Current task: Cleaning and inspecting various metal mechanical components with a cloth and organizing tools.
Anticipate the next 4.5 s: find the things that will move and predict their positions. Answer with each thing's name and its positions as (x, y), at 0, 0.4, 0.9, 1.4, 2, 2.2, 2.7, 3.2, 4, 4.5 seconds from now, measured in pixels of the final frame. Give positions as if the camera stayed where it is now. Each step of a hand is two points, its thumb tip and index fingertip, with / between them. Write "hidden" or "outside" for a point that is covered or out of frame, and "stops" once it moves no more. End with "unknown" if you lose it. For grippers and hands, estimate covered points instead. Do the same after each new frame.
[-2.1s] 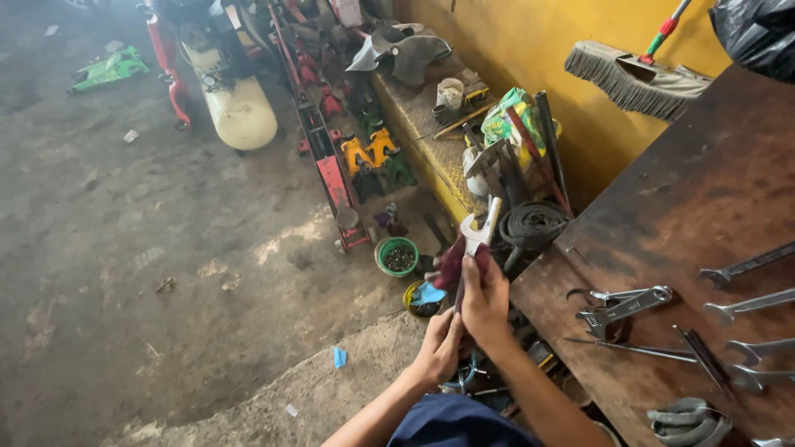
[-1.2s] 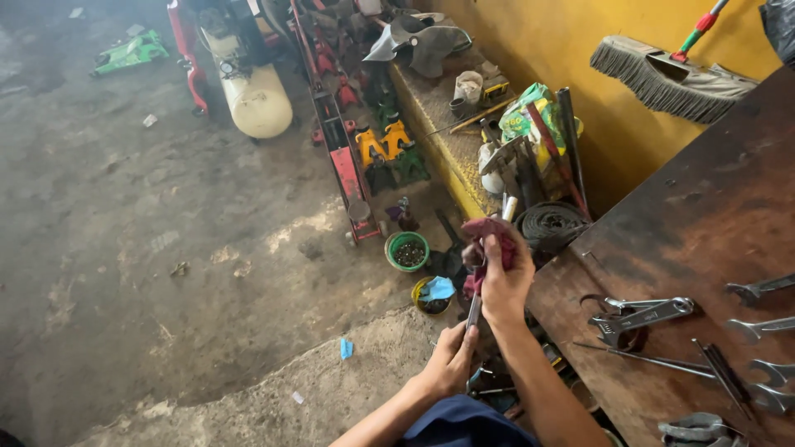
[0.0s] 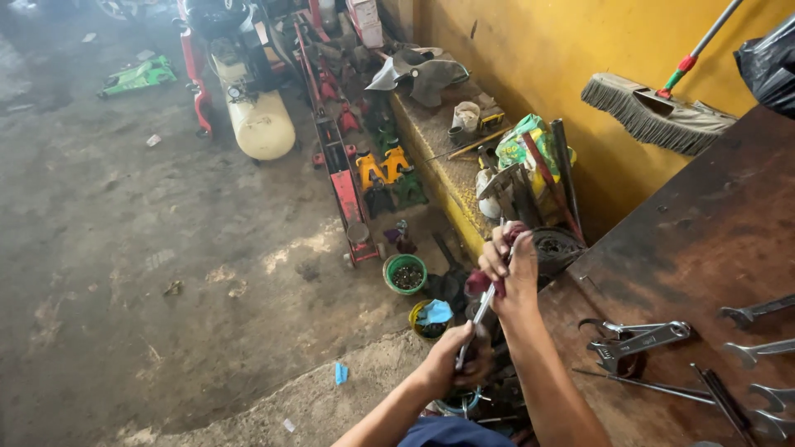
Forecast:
maroon cleaning cloth: (494, 263) (470, 279) (472, 283) (467, 293) (454, 291) (448, 285) (525, 267) (518, 219) (465, 278) (471, 255)
large silver combination wrench: (483, 304) (474, 285) (475, 280) (474, 275) (458, 279) (454, 251) (454, 246) (497, 280) (449, 249) (472, 258)
left hand: (470, 324)/(473, 350) (459, 315)/(476, 346) (457, 309)/(471, 346) (455, 310)/(459, 338) (459, 237)/(467, 244) (451, 208)/(461, 218) (411, 220)/(423, 228) (495, 322)/(497, 333) (458, 291)/(466, 301) (474, 293)/(477, 307)
right hand: (537, 236)/(510, 237) (498, 242)/(461, 246) (491, 250)/(455, 246) (494, 257)/(460, 266) (459, 256)/(452, 277) (454, 257)/(448, 274) (509, 254)/(503, 265) (501, 204)/(502, 222) (476, 292)/(465, 259) (478, 275)/(475, 253)

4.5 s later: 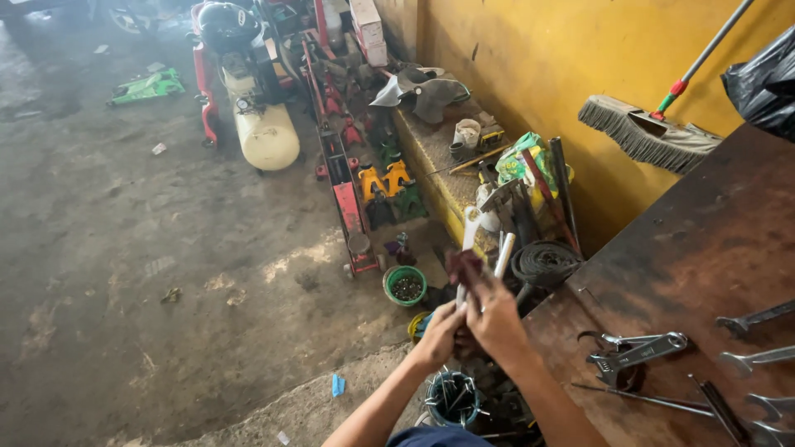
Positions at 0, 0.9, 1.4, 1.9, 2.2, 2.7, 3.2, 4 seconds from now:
maroon cleaning cloth: (463, 267) (458, 311) (451, 316) (450, 318) (490, 247) (481, 239) (484, 245) (491, 279)
large silver combination wrench: (465, 271) (470, 286) (470, 289) (469, 291) (474, 292) (472, 283) (469, 294) (463, 303)
left hand: (465, 305)/(468, 319) (462, 326)/(456, 345) (460, 327)/(456, 347) (460, 329)/(454, 348) (466, 329)/(461, 347) (463, 326)/(457, 345) (464, 331)/(462, 344) (447, 322)/(430, 325)
right hand: (470, 287)/(468, 266) (482, 317)/(457, 308) (473, 311)/(449, 302) (471, 322)/(449, 309) (499, 264)/(483, 250) (494, 252)/(471, 240) (484, 266)/(468, 256) (496, 276)/(492, 273)

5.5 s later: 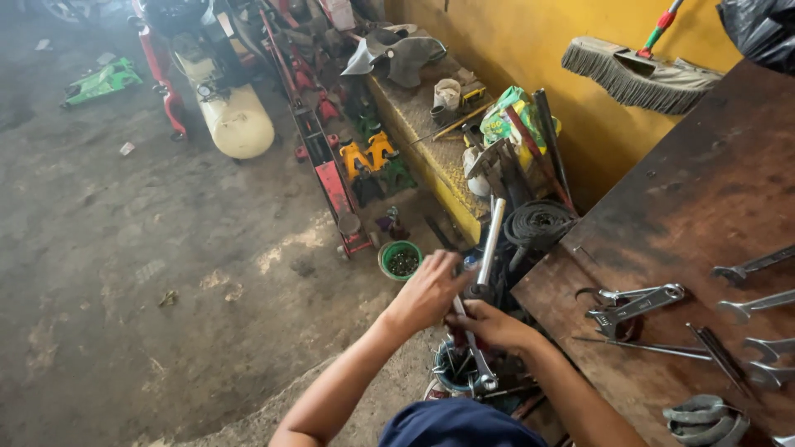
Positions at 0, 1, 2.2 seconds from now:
maroon cleaning cloth: (457, 328) (492, 271) (528, 346)
large silver combination wrench: (470, 333) (479, 280) (526, 302)
left hand: (451, 292)/(469, 264) (465, 318)/(461, 337) (539, 274)/(530, 273)
right hand: (449, 317)/(448, 327) (493, 256)/(488, 247) (514, 336)/(518, 339)

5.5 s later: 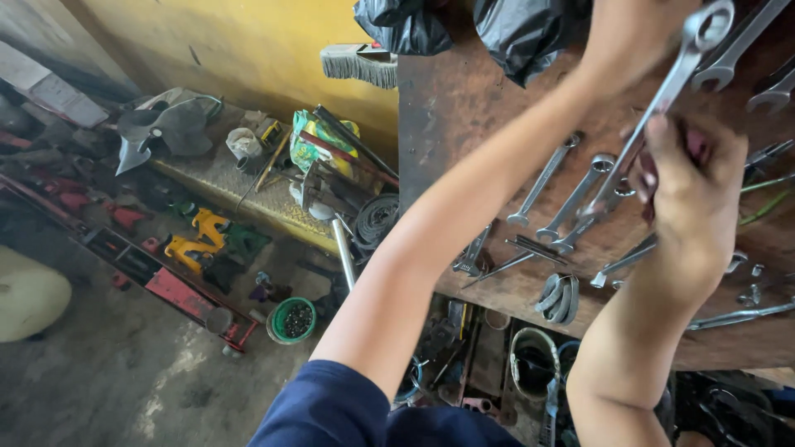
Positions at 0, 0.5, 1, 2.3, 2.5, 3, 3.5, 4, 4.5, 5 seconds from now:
maroon cleaning cloth: (671, 159) (497, 256) (358, 312) (349, 292) (367, 285) (349, 344) (357, 382) (357, 435) (336, 419) (320, 415)
silver combination wrench: (652, 114) (479, 245) (354, 307) (350, 362) (356, 354) (356, 336) (340, 391) (265, 420) (316, 397) (295, 402)
left hand: outside (474, 301)/(480, 295) (365, 346)/(379, 346) (344, 409)/(363, 417) (347, 407)/(364, 416) (339, 388)/(353, 383) (314, 377)/(315, 371) (213, 400)/(227, 385) (289, 375)/(302, 363) (271, 385)/(282, 367)
right hand: (652, 120)/(646, 141) (483, 241)/(480, 253) (363, 313)/(360, 297) (342, 273)/(343, 290) (355, 269)/(352, 277) (347, 319)/(343, 335) (348, 359)/(346, 380) (342, 417)/(350, 428) (331, 399)/(310, 382) (338, 421)/(299, 403)

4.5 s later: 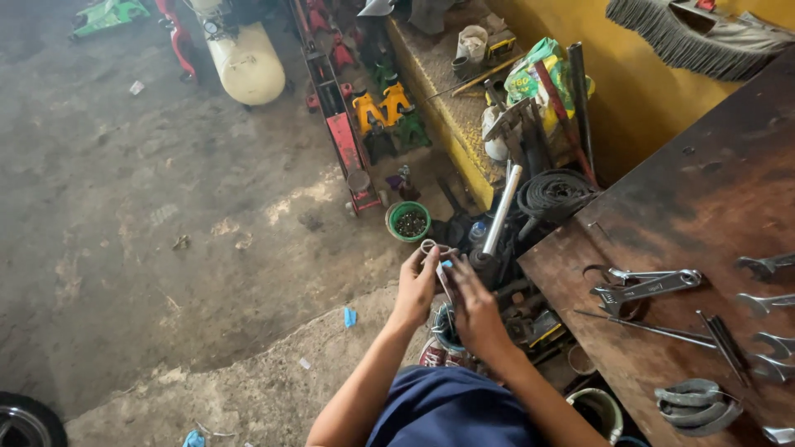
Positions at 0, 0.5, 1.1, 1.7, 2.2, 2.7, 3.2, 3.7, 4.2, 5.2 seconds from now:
maroon cleaning cloth: (455, 304) (444, 293) (439, 287) (446, 279) (498, 272) (481, 268) (473, 270) (465, 271) (457, 272) (490, 248)
silver combination wrench: (443, 278) (423, 270) (419, 269) (416, 261) (460, 275) (489, 279) (482, 280) (472, 273) (464, 253) (480, 251)
left hand: (431, 247)/(441, 246) (409, 245)/(421, 239) (400, 247)/(410, 243) (384, 241)/(393, 239) (437, 266)/(435, 253) (465, 296)/(466, 316) (461, 291)/(467, 315) (456, 288)/(464, 308) (435, 266)/(458, 281) (447, 274)/(447, 279)
right hand: (459, 287)/(452, 263) (452, 307)/(436, 272) (452, 309)/(426, 273) (457, 298)/(437, 262) (482, 278)/(484, 262) (466, 255)/(462, 244) (479, 257)/(478, 260) (474, 247)/(473, 240) (461, 271)/(447, 254) (517, 228)/(488, 223)

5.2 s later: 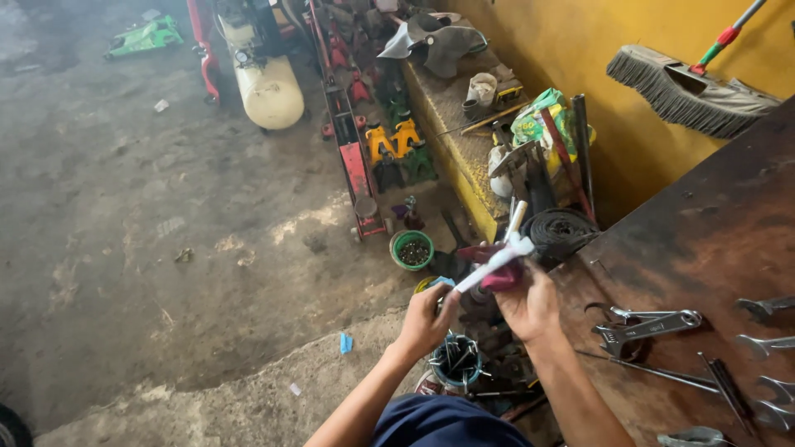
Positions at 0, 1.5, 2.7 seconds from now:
maroon cleaning cloth: (494, 268) (511, 283) (492, 320)
silver combination wrench: (484, 271) (427, 292) (409, 282)
left hand: (452, 291)/(451, 296) (404, 264)/(435, 278) (394, 256)/(414, 269)
right hand: (521, 250)/(493, 245) (508, 274)/(505, 263) (485, 330)/(475, 311)

